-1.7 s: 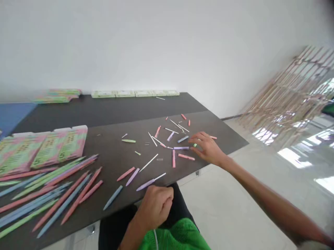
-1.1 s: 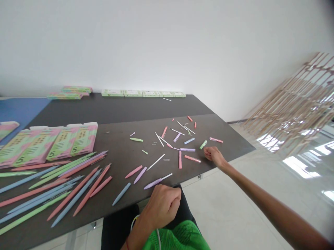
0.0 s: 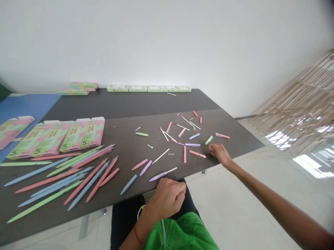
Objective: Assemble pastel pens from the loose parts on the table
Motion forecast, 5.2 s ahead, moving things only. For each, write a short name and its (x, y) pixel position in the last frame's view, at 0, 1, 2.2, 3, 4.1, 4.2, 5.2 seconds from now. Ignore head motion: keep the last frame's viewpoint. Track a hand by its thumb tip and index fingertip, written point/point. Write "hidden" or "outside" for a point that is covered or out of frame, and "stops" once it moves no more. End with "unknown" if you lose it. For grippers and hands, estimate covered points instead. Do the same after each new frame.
purple pen upper barrel with clip: (193, 144) (193, 144) (193, 144) (193, 144) (193, 144) (193, 144) (196, 157)
small purple and white click plunger: hidden hidden (173, 192) (163, 186) (172, 176) (172, 174) (180, 172)
left hand: (180, 194)/(178, 200) (180, 194)/(178, 201) (173, 194)/(179, 191) (158, 190)/(162, 188) (171, 181)/(175, 177) (169, 180)/(174, 177) (178, 177)/(179, 175)
right hand: (209, 147)/(215, 152) (193, 143)/(190, 142) (177, 202)/(179, 182) (174, 152)/(170, 152) (175, 176)/(172, 174) (178, 169)/(172, 162) (201, 158)/(200, 155)

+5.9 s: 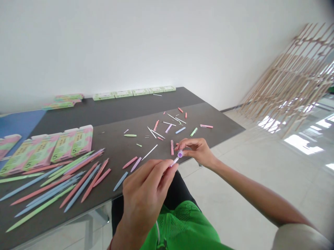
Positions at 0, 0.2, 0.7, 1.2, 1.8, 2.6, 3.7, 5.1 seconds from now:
purple pen upper barrel with clip: (181, 153) (180, 154) (179, 153) (178, 156) (175, 157) (181, 148) (175, 156) (169, 164)
purple tapered pen lower barrel: (149, 170) (149, 170) (149, 170) (149, 170) (149, 170) (149, 170) (154, 166) (155, 167)
left hand: (174, 167)/(175, 165) (175, 165)/(177, 163) (180, 162)/(179, 159) (177, 159)/(177, 158) (177, 159)/(175, 160) (147, 165)/(149, 159) (151, 171)/(155, 167) (159, 170)/(160, 163)
right hand: (179, 155)/(180, 151) (179, 156)/(179, 153) (178, 155)/(177, 152) (177, 156)/(177, 153) (176, 160)/(171, 155) (183, 150)/(179, 148) (178, 159)/(171, 159) (171, 164)/(167, 168)

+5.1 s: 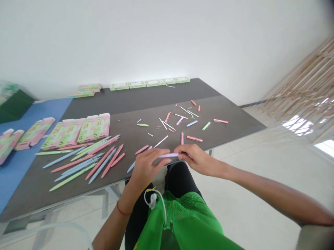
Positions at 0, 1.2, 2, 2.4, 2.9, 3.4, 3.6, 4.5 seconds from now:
purple pen upper barrel with clip: (178, 154) (176, 154) (181, 142) (184, 141) (188, 141) (185, 141) stops
purple tapered pen lower barrel: (165, 156) (162, 157) (168, 152) (175, 156) (176, 159) (174, 159) (174, 157) (172, 155)
left hand: (169, 159)/(170, 153) (167, 158)/(167, 157) (167, 157)/(165, 156) (177, 160)/(173, 162) (178, 159)/(178, 158) (177, 159)/(176, 158) (177, 159)/(176, 158) (173, 159)/(173, 157)
right hand: (181, 155)/(176, 158) (181, 154)/(175, 157) (185, 142)/(181, 139) (187, 130)/(188, 138) (193, 127)/(194, 130) (192, 127)/(194, 128) (190, 128)/(193, 128) (190, 126)/(189, 129)

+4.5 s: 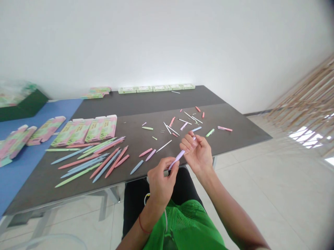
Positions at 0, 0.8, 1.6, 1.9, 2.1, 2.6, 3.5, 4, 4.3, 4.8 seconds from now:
purple pen upper barrel with clip: (188, 146) (180, 153) (181, 154) (182, 154) (183, 152) (186, 142) (185, 137) (188, 135) (186, 138) (185, 129)
purple tapered pen lower barrel: (176, 160) (162, 155) (164, 155) (163, 155) (159, 154) (156, 149) (144, 141) (138, 128) stops
white ink refill: hidden hidden hidden hidden (169, 154) (167, 148) (175, 139) (175, 139) (176, 144) (187, 152)
left hand: (177, 163)/(176, 161) (165, 159)/(166, 155) (162, 155)/(162, 160) (164, 158)/(165, 156) (157, 152)/(157, 163) (154, 150)/(155, 153) (147, 142)/(148, 140) (161, 150)/(159, 151) (167, 149)/(165, 140) (178, 154)/(180, 149)
right hand: (195, 132)/(194, 134) (174, 157)/(171, 155) (174, 158)/(172, 153) (174, 160)/(173, 155) (178, 156)/(176, 152) (182, 142)/(182, 144) (179, 138)/(184, 144) (183, 137)/(189, 144) (181, 141)/(185, 145) (183, 131)/(182, 129)

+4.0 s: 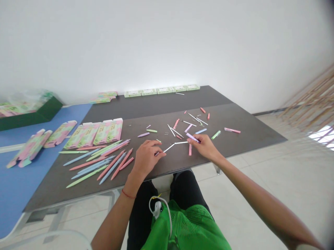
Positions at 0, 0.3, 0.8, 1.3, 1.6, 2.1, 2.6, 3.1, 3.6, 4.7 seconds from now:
purple pen upper barrel with clip: (193, 138) (190, 141) (190, 132) (196, 121) (205, 123) (206, 140) stops
white ink refill: (181, 142) (179, 147) (191, 155) (183, 147) stops
left hand: (165, 152)/(163, 154) (171, 152)/(169, 143) (182, 157)/(184, 151) (191, 162)/(192, 157) (187, 162)/(190, 156) (184, 161)/(189, 157) (178, 161)/(188, 157) (176, 159)/(185, 153) (176, 158)/(186, 151) (180, 167)/(176, 179)
right hand: (187, 139)/(193, 146) (185, 143)/(189, 148) (187, 133)/(186, 131) (193, 120)/(191, 125) (203, 126)/(200, 127) (208, 141)/(207, 141) (224, 136)/(222, 139) (230, 139)/(229, 143) stops

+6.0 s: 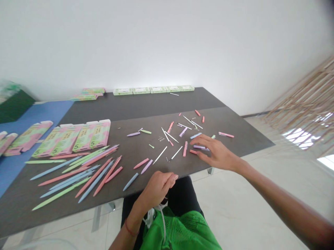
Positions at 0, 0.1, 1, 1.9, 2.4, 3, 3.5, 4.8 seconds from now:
white ink refill: (177, 153) (177, 153) (177, 153) (177, 153) (177, 153) (173, 153) (188, 151) (181, 167)
small metal spring: (167, 159) (167, 159) (167, 159) (167, 159) (167, 159) (172, 157) (177, 155) (165, 169)
left hand: (176, 175)/(169, 189) (176, 176)/(169, 189) (176, 176)/(168, 188) (172, 174)/(172, 170) (166, 166)/(163, 177) (161, 157)/(161, 162) (171, 156)/(173, 159) (160, 171)/(161, 179)
right hand: (201, 152)/(194, 146) (208, 144)/(206, 148) (220, 144)/(226, 148) (192, 147)/(185, 146) (204, 141)/(205, 146) (174, 153)/(176, 153) (193, 152)/(192, 156) (186, 167)/(193, 176)

